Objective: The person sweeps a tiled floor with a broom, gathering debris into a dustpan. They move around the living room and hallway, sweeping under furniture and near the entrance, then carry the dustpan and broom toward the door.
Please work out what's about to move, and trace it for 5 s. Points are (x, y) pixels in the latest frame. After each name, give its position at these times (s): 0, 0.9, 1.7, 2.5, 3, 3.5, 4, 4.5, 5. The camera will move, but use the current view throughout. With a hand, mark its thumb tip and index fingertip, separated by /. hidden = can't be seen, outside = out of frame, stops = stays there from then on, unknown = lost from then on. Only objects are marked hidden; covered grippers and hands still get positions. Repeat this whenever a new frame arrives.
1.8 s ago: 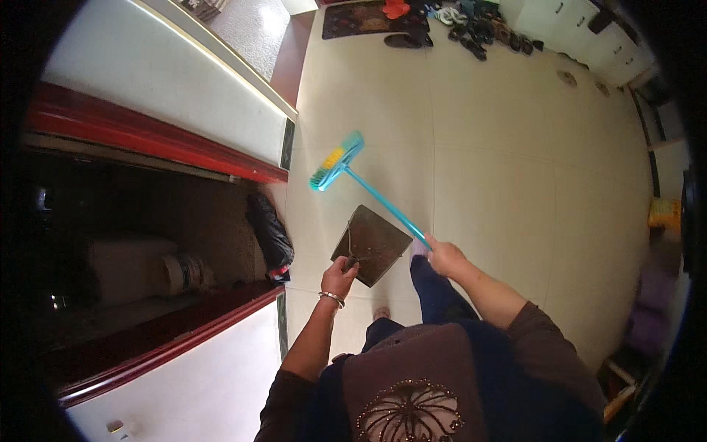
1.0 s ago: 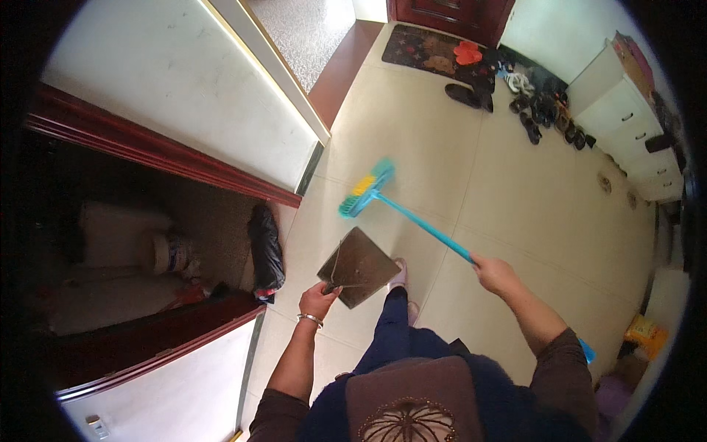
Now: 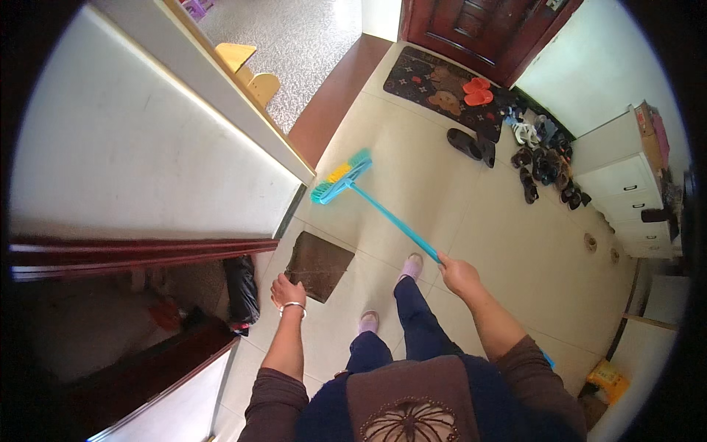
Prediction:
turquoise and yellow broom: (418, 239) (409, 165) (446, 121) (483, 173) (516, 245) (464, 222) (522, 246) (518, 207) (532, 258)
dark metal dustpan: (318, 265) (310, 248) (310, 248) (310, 248) (310, 248) (310, 248) (310, 248) (310, 248) hidden
black slipper: (464, 143) (464, 143) (464, 143) (464, 143) (464, 143) (464, 143) (464, 143) (494, 145) (491, 127)
black slipper: (486, 148) (486, 148) (486, 148) (486, 148) (486, 148) (486, 148) (486, 148) (511, 152) (506, 152)
left hand: (300, 283)/(289, 277) (408, 164)/(413, 163) (453, 164)/(445, 158) (463, 200)/(469, 200) (488, 266)/(495, 273) (434, 236)/(435, 238) (491, 262)/(496, 264) (495, 215)/(495, 218) (509, 270)/(512, 273)
right hand: (444, 270)/(442, 260) (435, 195)/(433, 186) (539, 116)/(544, 127) (557, 221)/(555, 231) (584, 301)/(583, 312) (529, 275)/(525, 282) (585, 322)/(574, 325) (546, 272)/(546, 278) (567, 325)/(562, 328)

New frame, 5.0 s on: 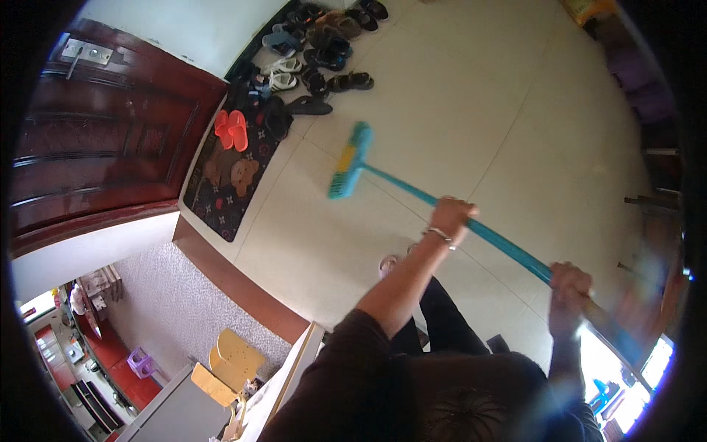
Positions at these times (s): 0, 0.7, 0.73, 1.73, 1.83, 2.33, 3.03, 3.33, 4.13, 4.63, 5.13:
turquoise and yellow broom: (458, 218) (518, 262) (527, 267) (310, 256) (271, 250) (169, 163) (143, 85) (146, 82) (173, 107) (257, 75) (441, 228)
left hand: (459, 220)/(465, 218) (513, 265)/(517, 265) (526, 270)/(529, 270) (322, 250)/(317, 239) (293, 248)/(286, 240) (171, 197)/(164, 188) (143, 106)/(139, 106) (145, 95)/(144, 99) (184, 129)/(186, 121) (251, 101)/(247, 99) (493, 122)/(446, 154)
right hand: (564, 291)/(560, 296) (606, 335)/(597, 342) (616, 342)/(606, 350) (407, 201)/(402, 222) (296, 172)/(296, 198) (149, 129)/(135, 94) unknown

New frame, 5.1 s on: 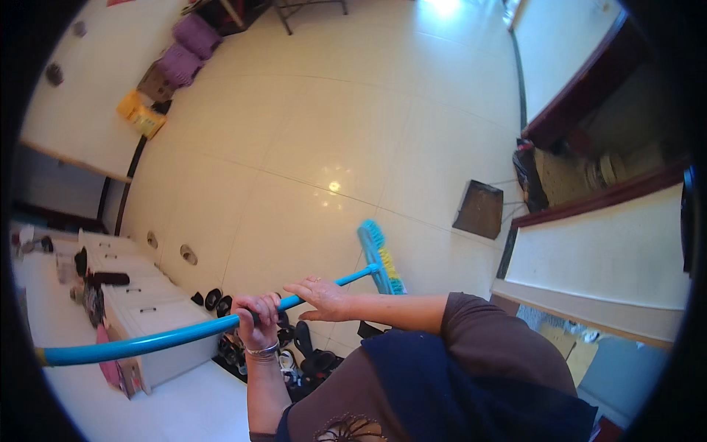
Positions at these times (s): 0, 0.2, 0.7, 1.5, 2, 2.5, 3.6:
turquoise and yellow broom: (282, 305) (316, 272) (370, 279) (290, 248) (284, 244) (340, 177) (450, 120)
dark metal dustpan: (479, 209) (479, 209) (479, 209) (479, 209) (479, 209) (479, 209) (474, 237)
left hand: (236, 312)/(257, 311) (251, 264)/(265, 270) (297, 260)/(299, 266) (185, 249)/(197, 259) (200, 241)/(204, 255) (273, 176)/(283, 189) (446, 100)/(444, 107)
right hand: (303, 317)/(288, 288) (321, 281)/(318, 272) (413, 289)/(417, 285) (283, 259)/(284, 259) (278, 254)/(279, 255) (349, 205)/(357, 187) (509, 254)/(504, 255)

